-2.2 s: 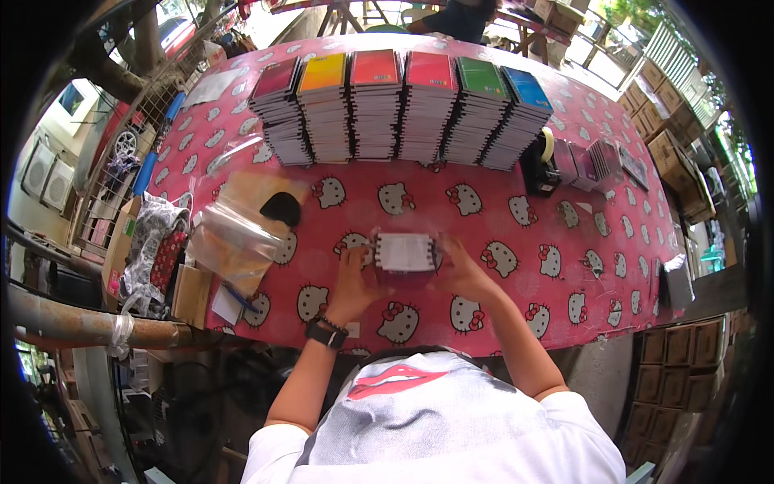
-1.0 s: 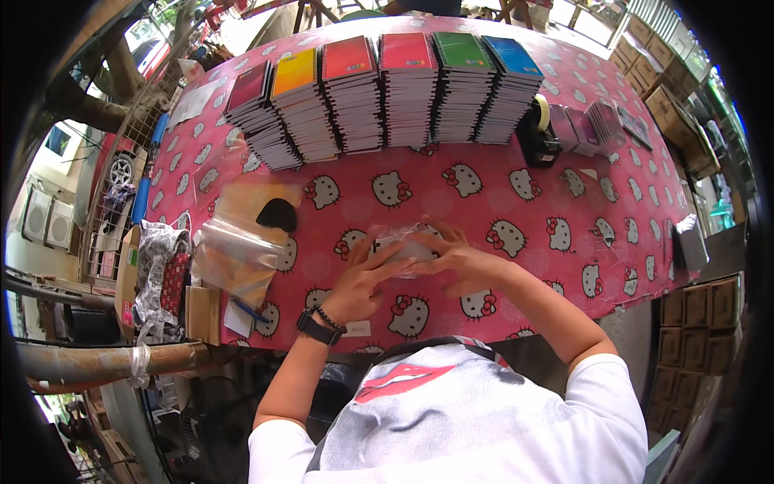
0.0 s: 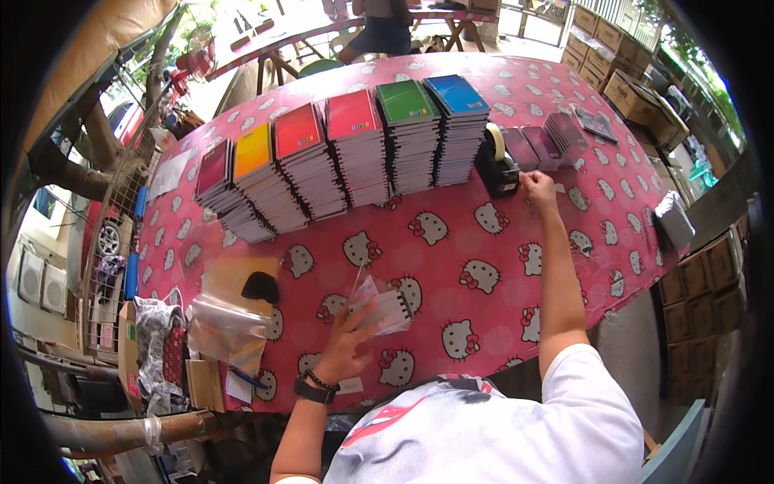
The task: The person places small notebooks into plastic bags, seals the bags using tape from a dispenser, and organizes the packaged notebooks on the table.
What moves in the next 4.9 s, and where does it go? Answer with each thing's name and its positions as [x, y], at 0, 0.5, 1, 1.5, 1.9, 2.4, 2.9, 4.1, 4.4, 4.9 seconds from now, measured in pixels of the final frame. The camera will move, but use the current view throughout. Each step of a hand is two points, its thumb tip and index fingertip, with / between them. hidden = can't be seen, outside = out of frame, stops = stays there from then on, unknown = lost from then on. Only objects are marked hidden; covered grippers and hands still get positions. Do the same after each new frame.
left hand: [366, 350]/[388, 322] [375, 350]/[391, 319] [378, 344]/[381, 310] [390, 325]/[343, 279] [386, 325]/[379, 307] [372, 313]/[347, 287] [405, 351]/[387, 317] [404, 355]/[389, 311] [404, 357]/[387, 311] [390, 356]/[386, 310]
right hand: [517, 171]/[519, 176] [387, 293]/[399, 294] [425, 292]/[435, 276] [388, 284]/[390, 280] [399, 323]/[392, 300] [387, 316]/[390, 294] [419, 257]/[415, 256] [392, 282]/[400, 280] [381, 310]/[396, 287] [401, 302]/[413, 298]

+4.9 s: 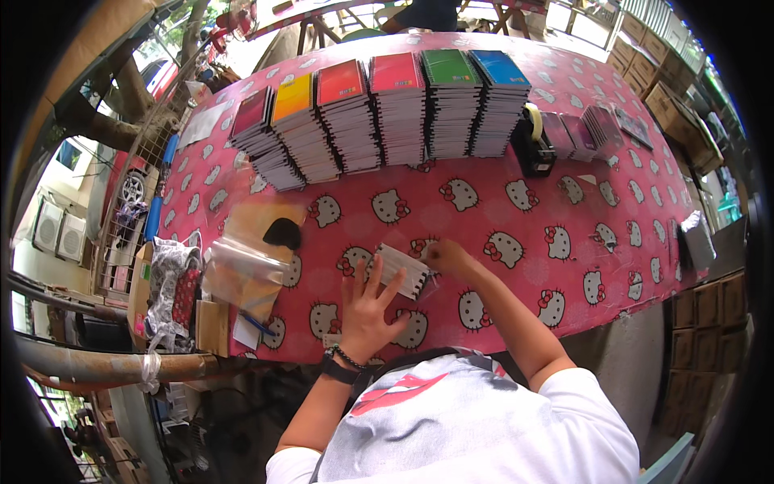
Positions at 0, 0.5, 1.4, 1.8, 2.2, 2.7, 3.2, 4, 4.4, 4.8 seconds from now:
plastic-wrapped notebook bundle: [402, 272] [429, 252] [410, 270] [412, 276] [408, 272] [409, 268] [405, 270] [412, 271] stops
left hand: [400, 316]/[402, 266] [417, 278]/[360, 222] [398, 286]/[409, 267] [407, 298]/[411, 270] [381, 284]/[379, 271] [346, 289]/[356, 276] [363, 309]/[392, 285] [379, 307]/[412, 284] [378, 309]/[411, 286] [384, 311]/[408, 284]
right hand: [417, 265]/[429, 263] [446, 306]/[439, 291] [447, 245]/[450, 241] [429, 257]/[432, 251] [450, 269]/[448, 259] [446, 304]/[422, 284] [452, 308]/[412, 292] [544, 153]/[551, 157] [547, 165]/[547, 174] [443, 216]/[453, 225]

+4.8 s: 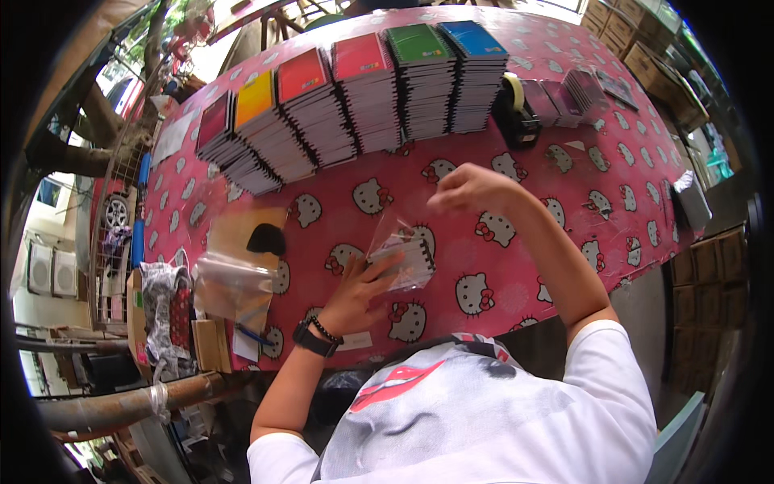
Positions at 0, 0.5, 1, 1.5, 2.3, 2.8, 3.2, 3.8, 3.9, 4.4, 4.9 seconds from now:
plastic-wrapped notebook bundle: [404, 263] [401, 265] [394, 262] [397, 267] [403, 268] [397, 261] [395, 253] [403, 271] [407, 275] [401, 273] [386, 253]
left hand: [381, 307]/[403, 277] [388, 312]/[405, 270] [402, 281]/[402, 260] [390, 251]/[394, 234] [401, 250]/[398, 237] [375, 235]/[369, 215] [384, 249]/[371, 223] [395, 279]/[384, 237] [408, 293]/[398, 248] [404, 292]/[398, 260] [391, 264]/[386, 248]
right hand: [430, 201]/[442, 209] [407, 262]/[419, 247] [407, 280]/[402, 270] [411, 253]/[409, 225] [414, 237]/[410, 219] [386, 230]/[381, 218] [370, 232]/[362, 216] [424, 276]/[410, 255] [424, 286]/[410, 262] [415, 291]/[407, 268] [402, 259]/[404, 253]

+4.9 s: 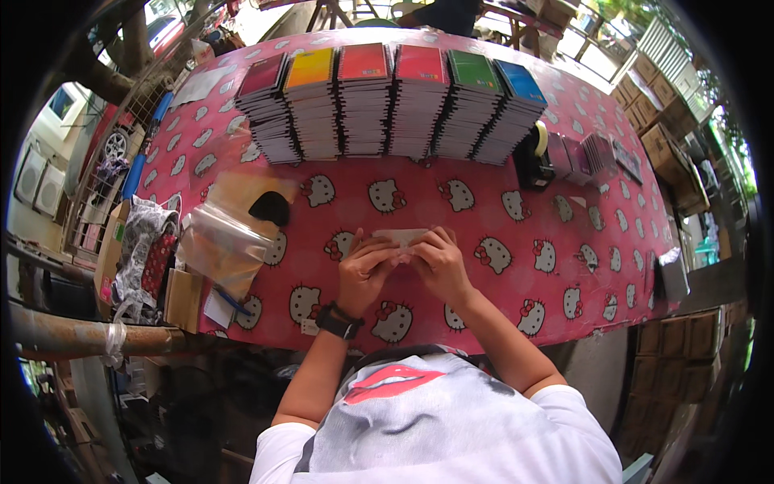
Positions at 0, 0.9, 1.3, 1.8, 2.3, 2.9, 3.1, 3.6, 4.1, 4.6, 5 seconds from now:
plastic-wrapped notebook bundle: [400, 246] [399, 258] [393, 263] [391, 263] [396, 259] [405, 260] [405, 264] [549, 210] [582, 146] stops
left hand: [396, 259]/[396, 244] [396, 279]/[393, 249] [409, 303]/[401, 265] [399, 301]/[399, 264] [403, 302]/[405, 260] [406, 297]/[421, 244] [397, 287]/[415, 234] [496, 227]/[471, 199] [420, 275]/[406, 252] [281, 217]/[278, 215] [263, 175]/[261, 160]
right hand: [408, 258]/[412, 252] [398, 246]/[407, 245] [540, 171]/[540, 170] [546, 179]/[546, 181] [406, 239]/[416, 231] [399, 244]/[403, 241] [401, 244]/[401, 240] [522, 235]/[558, 210] [564, 156]/[583, 146] [448, 284]/[443, 280] [395, 279]/[388, 274]

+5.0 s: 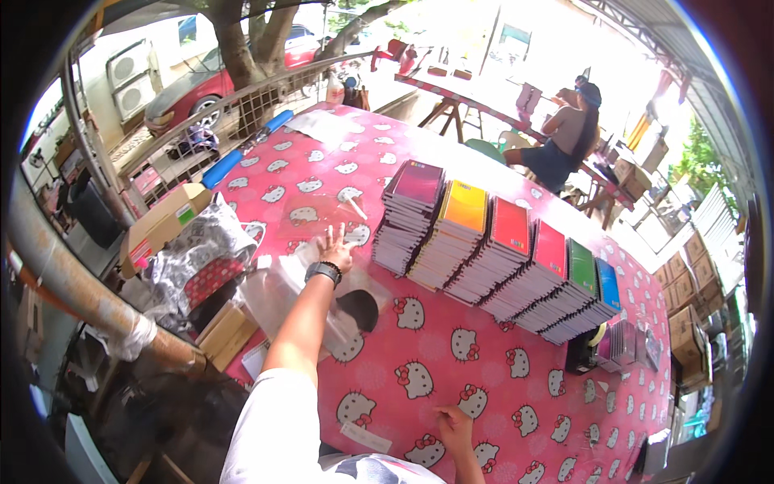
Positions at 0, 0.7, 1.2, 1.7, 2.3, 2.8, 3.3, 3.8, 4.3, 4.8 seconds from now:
clear plastic bag: [324, 215] [332, 223] [458, 377] [490, 403] [461, 399] [447, 395] [425, 396] [427, 397] [422, 400] [417, 391]
purple spiral notebook: [415, 183] [415, 183] [415, 183] [415, 183] [415, 183] [415, 183] [415, 183] [415, 183] [426, 178] [407, 163]
left hand: [351, 260]/[355, 243] [333, 239]/[332, 240] [397, 364]/[401, 356] [447, 391]/[437, 383] [430, 397]/[425, 374] [395, 398]/[387, 377] [411, 378]/[410, 357] [425, 372]/[425, 374] [423, 407]/[432, 392] [420, 390]/[427, 384]
right hand: [439, 415]/[436, 409] [428, 409]/[425, 403] [469, 408]/[464, 404] [453, 423]/[461, 426] [464, 417]/[457, 422] [449, 415]/[458, 401] [424, 412]/[444, 385] [431, 411]/[447, 381] [393, 203]/[395, 182] [421, 169]/[421, 162]

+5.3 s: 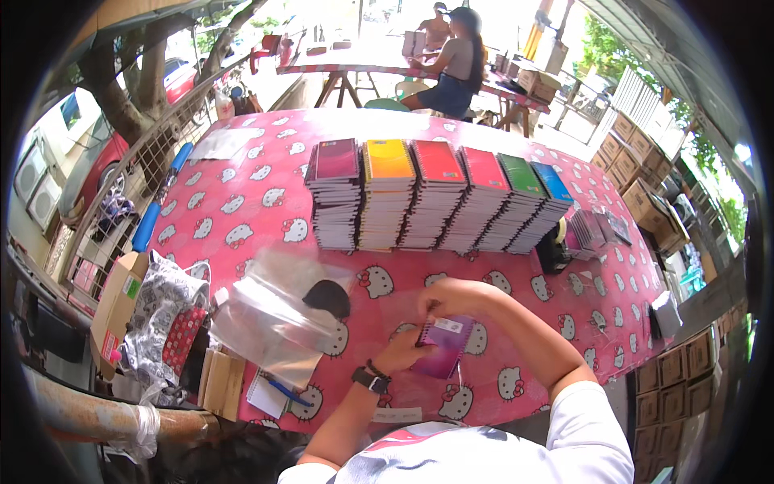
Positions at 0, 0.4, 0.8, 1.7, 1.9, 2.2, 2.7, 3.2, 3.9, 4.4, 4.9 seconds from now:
purple spiral notebook: [441, 346] [426, 343] [423, 345] [422, 339] [423, 338] [426, 339] hidden hidden hidden hidden hidden
yellow spiral notebook: [388, 159] [390, 158] [453, 297] [435, 348] [436, 348] [440, 349] hidden hidden hidden hidden hidden
red spiral notebooks: [438, 161] [438, 161] [438, 161] [434, 161] [436, 162] [459, 144] [431, 345] [435, 346] [436, 347] [434, 347] [416, 339]
pink spiral notebooks: [484, 168] [484, 168] [484, 168] [484, 168] [484, 168] [484, 168] [484, 168] [485, 169] [486, 173] [515, 151] [435, 344]
left hand: [434, 349]/[434, 336] [423, 346]/[420, 335] [418, 335]/[417, 332] [424, 346]/[420, 333] [423, 348]/[420, 334] [426, 344]/[421, 331] [418, 328]/[420, 325] [427, 346]/[418, 327] [431, 343]/[419, 327] [422, 335]/[413, 327] [424, 343]/[414, 329]
right hand: [431, 312]/[424, 306] [383, 178]/[383, 170] [444, 260]/[436, 257] [441, 188]/[447, 165] [446, 189]/[448, 174] [476, 146]/[475, 135] [439, 322]/[436, 316] [485, 190]/[489, 172] [493, 191]/[494, 180] [539, 159]/[536, 153] [486, 237]/[487, 229]

